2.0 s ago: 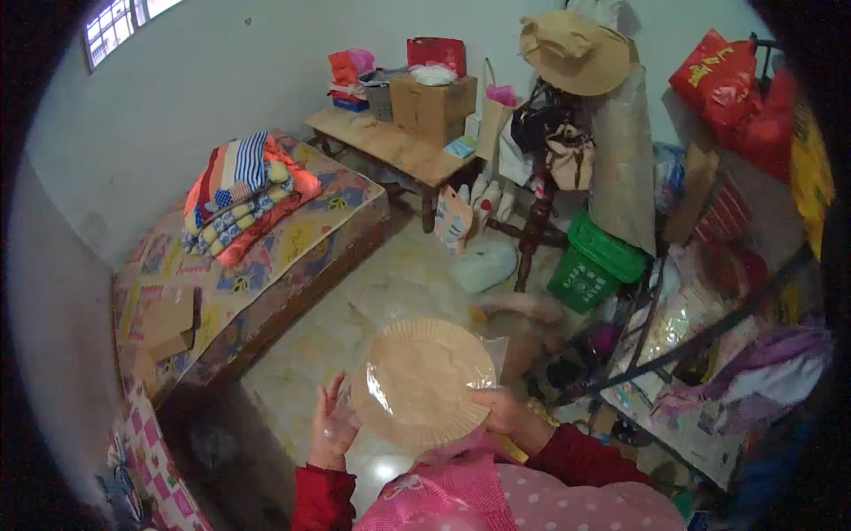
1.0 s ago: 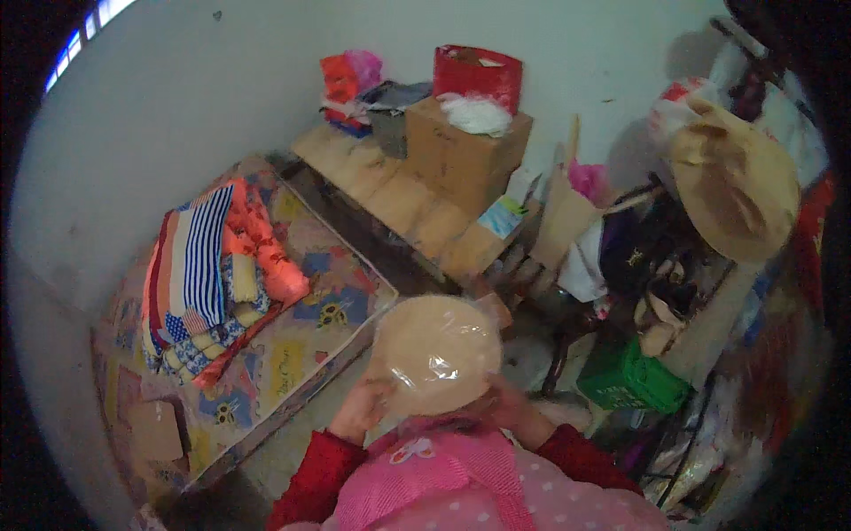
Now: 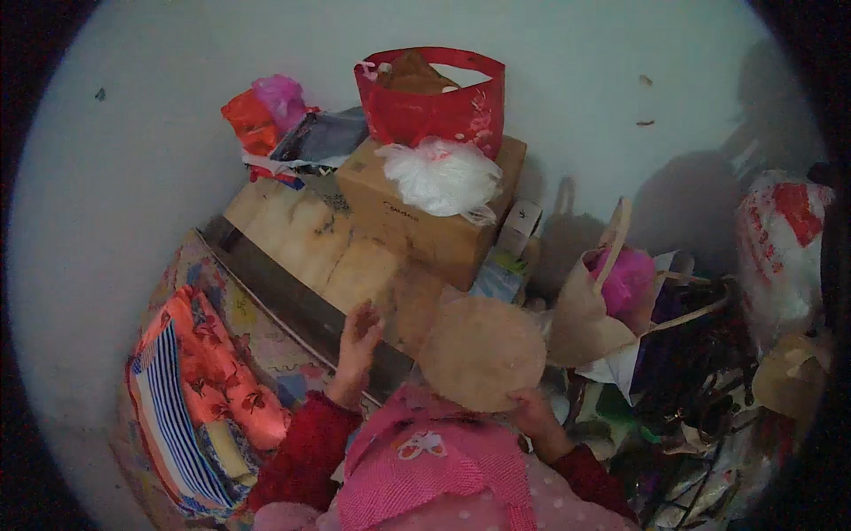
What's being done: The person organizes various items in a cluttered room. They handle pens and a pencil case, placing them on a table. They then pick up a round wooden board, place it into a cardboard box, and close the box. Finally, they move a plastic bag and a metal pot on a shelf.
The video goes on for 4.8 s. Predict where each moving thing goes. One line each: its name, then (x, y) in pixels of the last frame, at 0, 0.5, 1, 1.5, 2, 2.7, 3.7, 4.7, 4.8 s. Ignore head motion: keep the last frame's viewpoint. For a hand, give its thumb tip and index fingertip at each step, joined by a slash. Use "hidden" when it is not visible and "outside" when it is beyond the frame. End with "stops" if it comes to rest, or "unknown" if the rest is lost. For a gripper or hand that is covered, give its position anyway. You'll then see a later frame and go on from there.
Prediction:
pack of round tan paper liners: (483, 353) (518, 315) (565, 283) (543, 257) (543, 265) (513, 248) (557, 308) (540, 251) (540, 252)
crumpled white plastic bag: (443, 178) (451, 181) (425, 277) (391, 298) stops
red tote bag with brown plush inside: (432, 104) (432, 104) (432, 104) (432, 94) (364, 89) (327, 100) (316, 100) stops
Midea cardboard box: (428, 215) (428, 215) (428, 215) (428, 215) (428, 215) (428, 215) (442, 188) (435, 210) (436, 210)
left hand: (382, 323)/(372, 302) (437, 210)/(450, 167) (396, 300)/(407, 298) (417, 109)/(424, 90) (315, 58)/(317, 47) (305, 103)/(307, 92) (377, 123)/(380, 136) (404, 201)/(412, 179) (403, 200)/(411, 176)
right hand: (512, 392)/(504, 380) (513, 373)/(523, 364) (536, 348)/(543, 342) (526, 323)/(528, 316) (536, 324)/(536, 321) (500, 311)/(505, 306) (521, 370)/(546, 364) (529, 303)/(556, 294) (527, 303)/(555, 293)

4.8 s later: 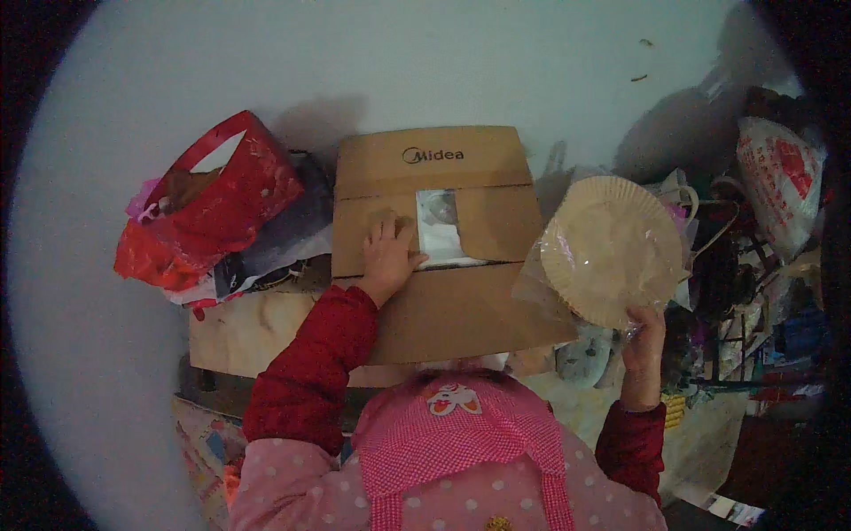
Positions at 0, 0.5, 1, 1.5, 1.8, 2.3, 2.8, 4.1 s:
pack of round tan paper liners: (612, 252) (616, 253) (486, 222) (407, 210) (411, 124) (406, 208) (407, 205) (445, 197)
Midea cardboard box: (439, 239) (438, 225) (427, 226) (421, 218) (408, 217) (425, 230) (420, 231) (428, 211)
left hand: (420, 258)/(412, 225) (401, 227)/(408, 214) (340, 213)/(346, 195) (330, 208)/(332, 191) (307, 211)/(306, 194) (308, 212)/(309, 195) (296, 213)/(297, 196) (442, 241)/(465, 219)
right hand: (634, 309)/(639, 282) (637, 313)/(642, 286) (534, 245)/(526, 231) (455, 217)/(449, 211) (478, 184)/(460, 155) (466, 255)/(454, 218) (471, 250)/(458, 209) (527, 215)/(529, 172)

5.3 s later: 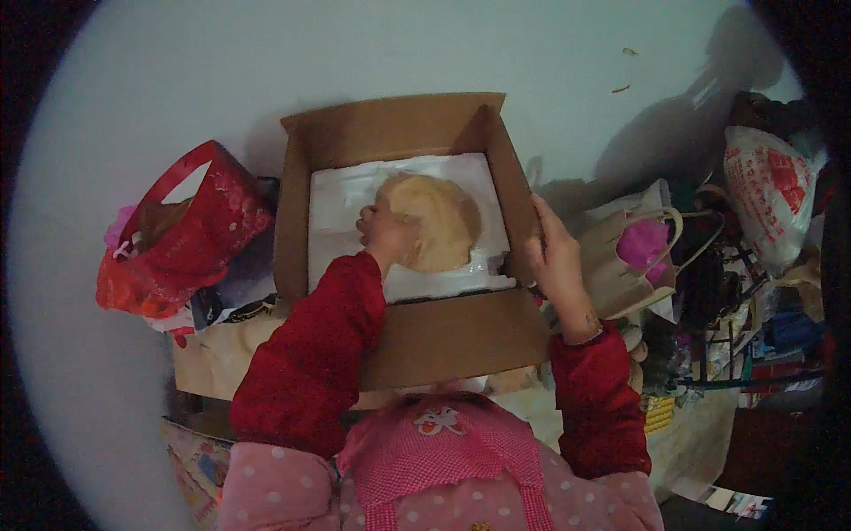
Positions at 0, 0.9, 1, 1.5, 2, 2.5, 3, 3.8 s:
pack of round tan paper liners: (431, 222) (435, 179) (446, 170) (442, 209) (437, 208) (424, 204) (429, 210) (398, 214)
left hand: (418, 223)/(384, 199) (378, 163)/(390, 163) (382, 163)/(393, 163) (394, 204)/(372, 190) (446, 245)/(447, 200) (479, 226)/(477, 202) (421, 214)/(404, 181) (312, 249)/(304, 221)
right hand: (536, 234)/(537, 196) (558, 231)/(560, 197) (558, 230)/(561, 196) (549, 232)/(557, 196) (550, 231)/(556, 194) (550, 229)/(557, 193) (547, 232)/(555, 193) (548, 275)/(540, 263)

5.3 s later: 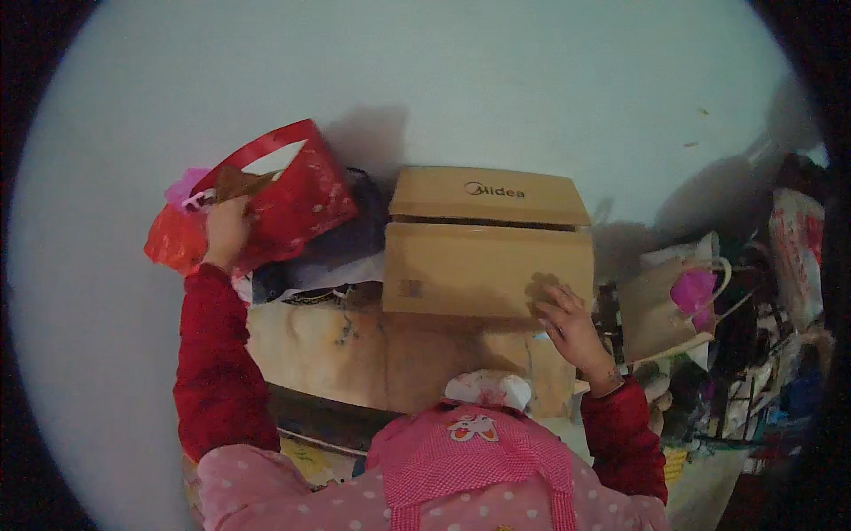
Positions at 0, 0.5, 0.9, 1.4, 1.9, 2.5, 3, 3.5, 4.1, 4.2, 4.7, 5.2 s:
crumpled white plastic bag: (488, 390) (488, 390) (488, 390) (489, 391) (475, 379) (646, 270) (561, 148) (561, 148) hidden hidden hidden hidden
red tote bag with brown plush inside: (277, 192) (336, 162) (511, 197) (528, 193) (501, 167) (507, 161) (536, 203) (531, 205) (617, 289) stops
Midea cardboard box: (488, 250) (510, 298) stops
left hand: (249, 218)/(245, 205) (243, 166)/(233, 137) (473, 225)/(483, 204) (463, 253)/(473, 210) (465, 217)/(472, 183) (477, 262)/(422, 206) (491, 170)/(468, 119) (491, 108)/(487, 102) (606, 248)/(595, 231) (617, 260)/(607, 244) (735, 331)/(735, 321) unknown
right hand: (547, 326)/(540, 304) (564, 331)/(559, 313) (590, 364)/(588, 348) (502, 413)/(504, 389) (493, 389)/(492, 377) (729, 245)/(719, 214) (640, 233)/(642, 202) (665, 447)/(662, 435) (646, 525)/(642, 519) (647, 525)/(644, 519) (735, 508)/(734, 503) (744, 504)/(744, 500)

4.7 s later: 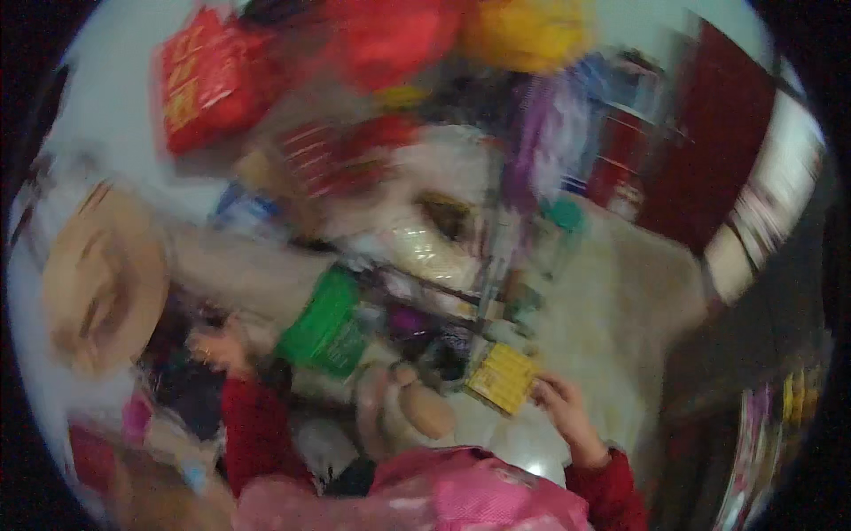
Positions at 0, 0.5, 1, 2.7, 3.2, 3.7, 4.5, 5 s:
purple checked garment on a hanger: (548, 139) (548, 139) (566, 139) hidden (581, 85) stops
left hand: (227, 319)/(195, 328) (515, 266)/(515, 244) (574, 163)/(564, 151) unknown
right hand: (538, 384)/(531, 380) (605, 312)/(599, 309) (652, 270)/(645, 270) unknown

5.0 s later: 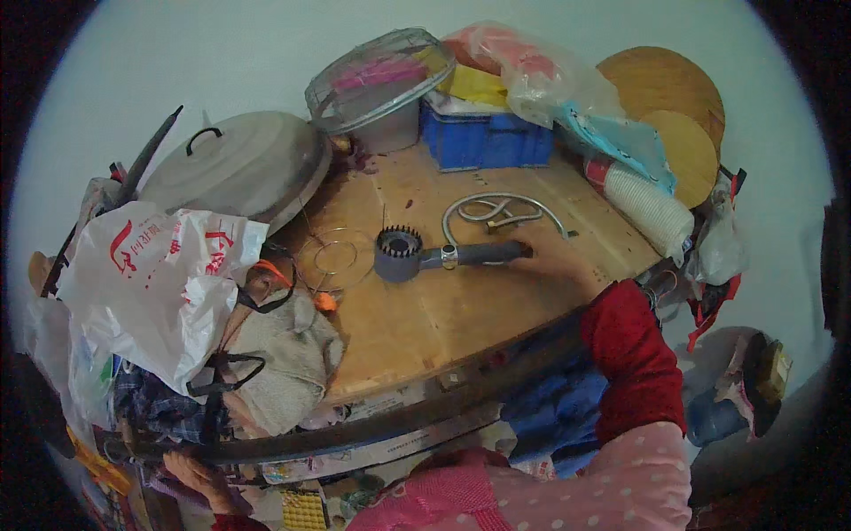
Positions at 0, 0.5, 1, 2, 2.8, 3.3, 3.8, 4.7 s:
gray shower head with metal hose: (452, 254) (492, 188) (477, 210) (541, 200) (543, 213) stops
light blue patterned bag: (620, 143) (620, 143) (620, 143) (620, 143) (616, 150) (621, 124) (618, 165) (646, 165)
left hand: (191, 461)/(184, 449) (180, 454)/(170, 444) (181, 463)/(166, 455) (296, 466)/(278, 427) (490, 375)/(485, 366) (488, 369)/(483, 361) (490, 374)/(487, 367) (486, 368)/(488, 348)
right hand: (512, 270)/(505, 241) (542, 212)/(541, 189) (523, 219)/(517, 195) (575, 220)/(571, 202) (609, 174)/(616, 140) (654, 138)/(652, 134) (628, 202)/(617, 183) (531, 82)/(539, 53)

